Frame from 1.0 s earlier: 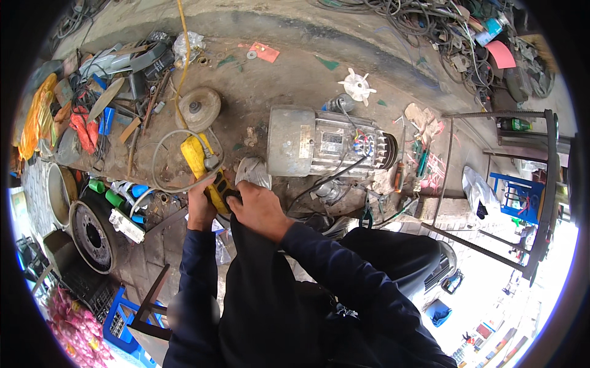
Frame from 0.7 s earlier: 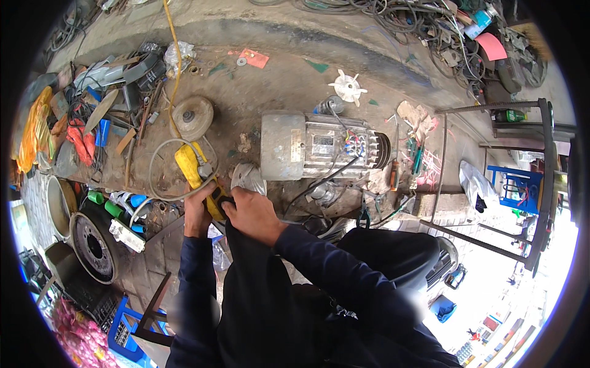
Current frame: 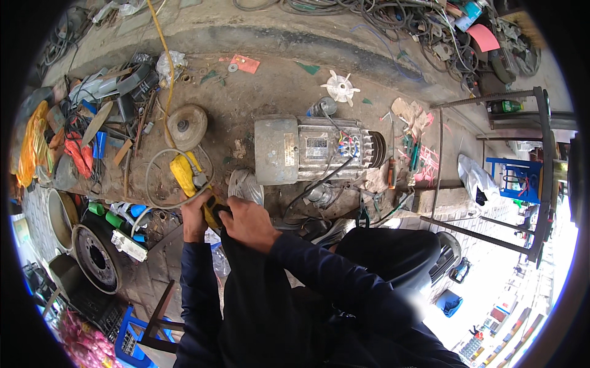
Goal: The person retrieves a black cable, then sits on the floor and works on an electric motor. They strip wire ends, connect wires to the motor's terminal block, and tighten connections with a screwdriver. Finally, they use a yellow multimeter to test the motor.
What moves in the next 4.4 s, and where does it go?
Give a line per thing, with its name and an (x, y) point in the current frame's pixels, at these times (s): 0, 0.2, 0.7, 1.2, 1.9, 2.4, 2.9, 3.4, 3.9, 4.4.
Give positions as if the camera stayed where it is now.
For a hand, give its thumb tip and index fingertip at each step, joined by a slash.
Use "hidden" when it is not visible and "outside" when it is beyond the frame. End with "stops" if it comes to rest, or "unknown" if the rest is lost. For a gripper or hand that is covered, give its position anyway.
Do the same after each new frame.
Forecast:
yellow power strip: (196, 191) (183, 191) (191, 192) (198, 195) (201, 197) (197, 197) (196, 199) (200, 213) (198, 203) (201, 201)
black power cable with plug: (221, 209) (229, 203) (227, 204) (220, 202) (204, 201) (197, 202) (195, 192) (208, 179) (214, 213) (213, 214)
left hand: (206, 193)/(204, 178) (190, 189)/(187, 178) (189, 185)/(196, 175) (192, 183)/(203, 183) (183, 181)/(202, 177) (184, 182)/(205, 183) (185, 183)/(201, 187) (177, 205)/(204, 190) (179, 200)/(199, 181) (188, 198)/(201, 190)
right hand: (221, 213)/(232, 208) (228, 207)/(237, 201) (224, 207)/(232, 202) (222, 208)/(220, 196) (208, 203)/(204, 194) (202, 207)/(194, 191) (200, 196)/(193, 170) (211, 180)/(218, 177) (214, 213)/(223, 209) (210, 212)/(223, 211)

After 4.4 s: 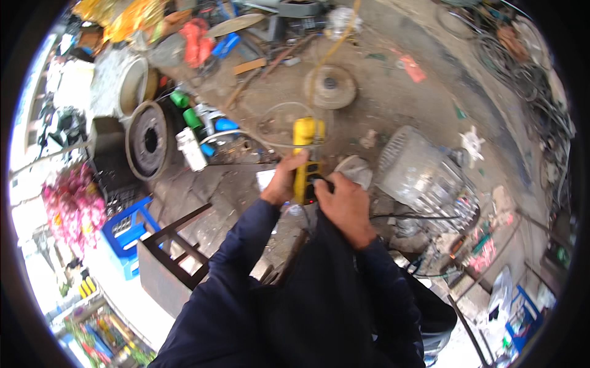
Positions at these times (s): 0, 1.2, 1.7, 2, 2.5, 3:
yellow power strip: (308, 161) (287, 138) (281, 111) (279, 111) (278, 103) (278, 101)
black power cable with plug: (319, 181) (340, 177) (368, 224) (349, 241) (335, 238) (336, 241)
left hand: (302, 152)/(315, 151) (280, 125)/(295, 123) (276, 102)/(281, 98) (271, 99)/(277, 102) (266, 96)/(272, 101) (267, 144)/(269, 152)
right hand: (320, 179)/(329, 185) (337, 180)/(345, 178) (363, 230)/(374, 225) (347, 246)/(355, 240) (335, 243)/(341, 238) (335, 251)/(339, 247)

